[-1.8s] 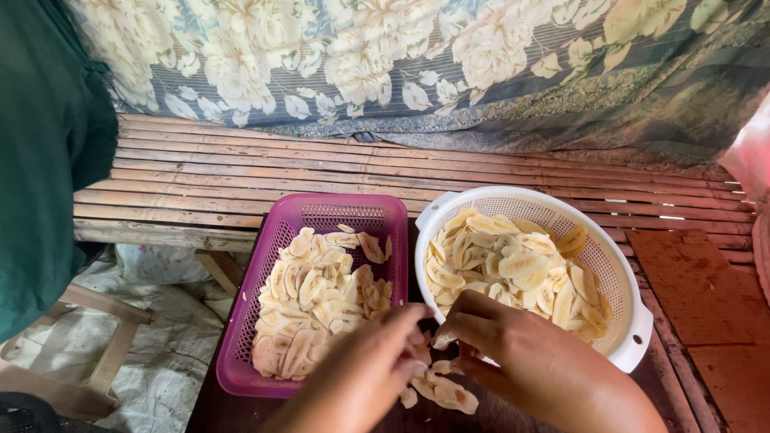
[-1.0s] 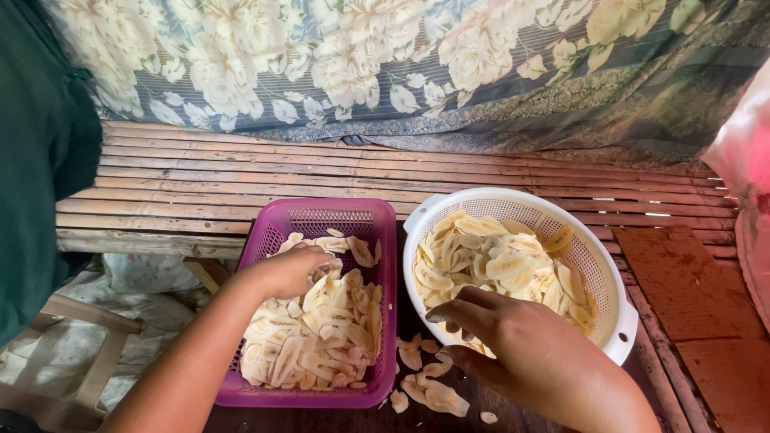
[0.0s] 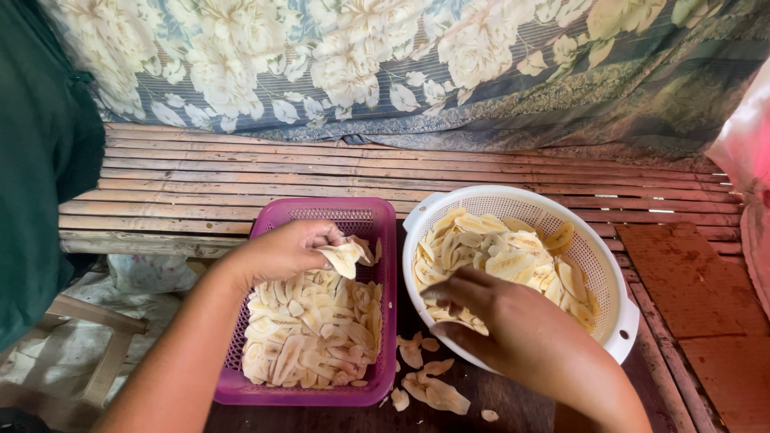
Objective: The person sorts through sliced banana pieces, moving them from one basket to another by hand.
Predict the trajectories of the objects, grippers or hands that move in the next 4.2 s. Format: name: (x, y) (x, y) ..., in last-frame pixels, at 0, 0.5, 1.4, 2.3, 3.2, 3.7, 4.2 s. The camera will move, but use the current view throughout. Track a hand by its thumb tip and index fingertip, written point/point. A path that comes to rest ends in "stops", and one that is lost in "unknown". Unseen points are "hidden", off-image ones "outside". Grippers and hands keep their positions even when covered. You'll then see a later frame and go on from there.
small bunch of banana slices: (343, 256) (405, 278) (409, 260) (422, 260) (433, 274) (446, 266) hidden
left hand: (335, 262)/(347, 252) (402, 279)/(403, 268) (409, 262)/(413, 249) (418, 257)/(428, 241) (446, 288)/(457, 269) (437, 274)/(435, 219) (362, 227)/(365, 209)
right hand: (446, 331)/(435, 291) (444, 289)/(442, 271) (559, 222)/(562, 208) (460, 264)/(460, 250) (496, 249)/(487, 228) (512, 238)/(508, 214) (560, 215)/(548, 221)

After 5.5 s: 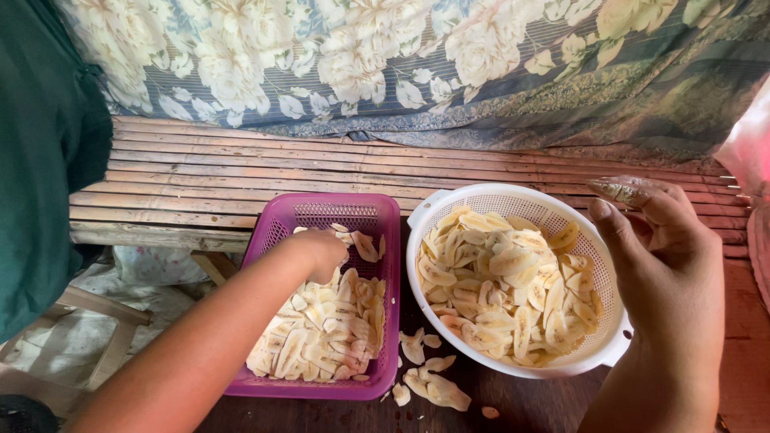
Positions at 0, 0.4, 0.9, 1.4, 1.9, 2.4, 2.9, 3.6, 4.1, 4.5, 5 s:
large handful of banana slices: hidden hidden (330, 276) (325, 292) (301, 251) (382, 245) (429, 241) (407, 241) (424, 251) (421, 247) (411, 246)
left hand: (318, 274)/(337, 266) (294, 290)/(309, 277) (290, 310)/(328, 293) (292, 324)/(319, 303) (292, 267)/(306, 246) (373, 239)/(387, 216) (425, 245)/(439, 230) (392, 241)/(408, 226) (422, 261)/(437, 245) (412, 251)/(426, 237) (395, 247)/(416, 232)
right hand: (596, 208)/(600, 187) (597, 207)/(601, 187) (595, 201)/(598, 184) (585, 201)/(588, 183) (578, 206)/(580, 187) (434, 270)/(431, 243) (451, 243)/(452, 231) (481, 239)/(476, 231) (451, 250)/(453, 229) (499, 232)/(497, 218) (503, 247)/(504, 222)

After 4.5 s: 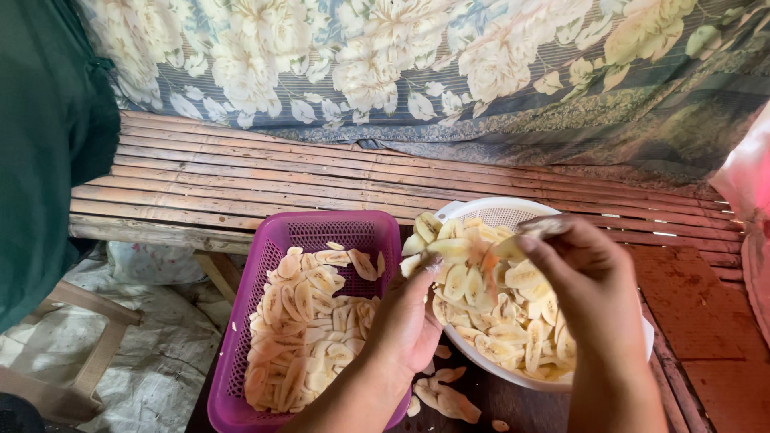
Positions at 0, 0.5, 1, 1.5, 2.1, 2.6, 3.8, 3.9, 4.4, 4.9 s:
large handful of banana slices: (448, 259) (437, 257) (444, 255) (440, 253) (438, 251) (438, 251) (433, 251) stops
left hand: (436, 262)/(449, 248) (420, 257)/(438, 243) (415, 257)/(439, 243) (435, 267)/(444, 249) (438, 268)/(438, 245) (434, 268)/(432, 241) (427, 262)/(431, 241) (427, 261)/(434, 244) (425, 260)/(429, 238) (418, 259)/(422, 234)
right hand: (528, 247)/(526, 233) (529, 262)/(531, 237) (482, 274)/(473, 256) (537, 248)/(538, 228) (507, 256)/(501, 244) (491, 299)/(484, 269) (478, 290)/(482, 270) (478, 290)/(484, 272) (496, 288)/(505, 272) (543, 275)/(544, 264)

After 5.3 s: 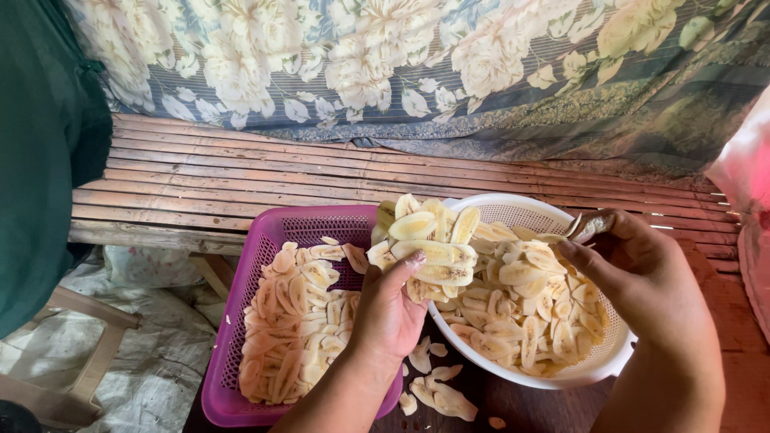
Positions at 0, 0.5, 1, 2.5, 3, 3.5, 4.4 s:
large handful of banana slices: (425, 245) (433, 251) (430, 243) (463, 270) (462, 267) (437, 251) (442, 247)
left hand: (415, 256)/(419, 230) (426, 262)/(432, 240) (445, 267)/(439, 237) (461, 291)/(463, 261) (454, 295)/(460, 257) (441, 277)/(437, 253) (458, 283)/(454, 257)
right hand: (571, 249)/(574, 235) (558, 252)/(559, 236) (484, 284)/(472, 272) (512, 255)/(507, 231) (539, 233)/(539, 219) (476, 289)/(471, 259) (483, 268)/(478, 249)

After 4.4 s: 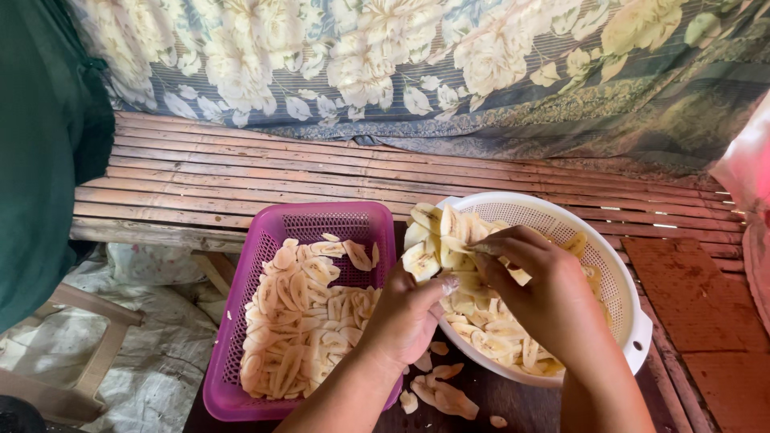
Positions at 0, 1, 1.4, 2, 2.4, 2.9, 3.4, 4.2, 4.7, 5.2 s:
left hand: (457, 281)/(454, 255) (442, 268)/(437, 240) (436, 266)/(427, 236) (471, 290)/(455, 236) (460, 280)/(459, 257) (448, 269)/(443, 246) (458, 284)/(454, 244) (455, 284)/(452, 245) (462, 294)/(468, 264) (450, 287)/(441, 256)
right hand: (482, 267)/(478, 247) (469, 271)/(474, 246) (568, 224)/(578, 219) (504, 288)/(491, 266) (575, 228)/(566, 219) (521, 247)/(518, 239) (537, 238)/(541, 239) (554, 230)/(547, 215) (455, 272)/(489, 255) (501, 260)/(501, 248)

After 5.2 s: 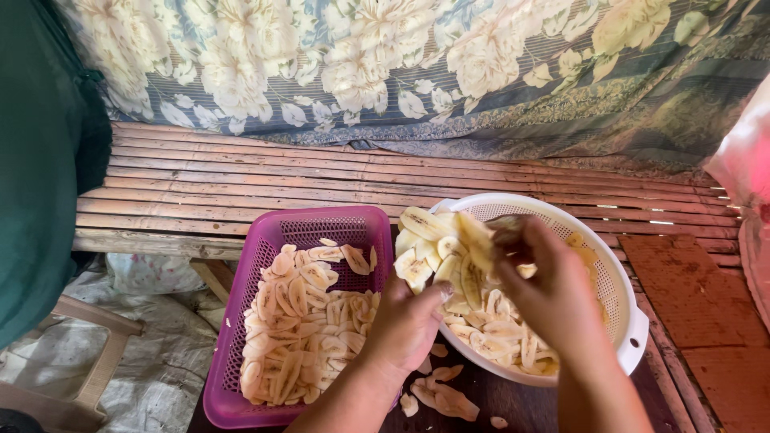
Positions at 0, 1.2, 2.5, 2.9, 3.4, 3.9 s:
left hand: (448, 287)/(438, 257) (428, 265)/(428, 236) (465, 287)/(459, 256) (457, 278)/(446, 248) (469, 287)/(460, 252) (453, 274)/(454, 254)
right hand: (498, 260)/(497, 248) (550, 229)/(561, 221) (485, 252)/(488, 251) (534, 232)/(536, 228) (472, 263)/(472, 249) (591, 207)/(600, 214)

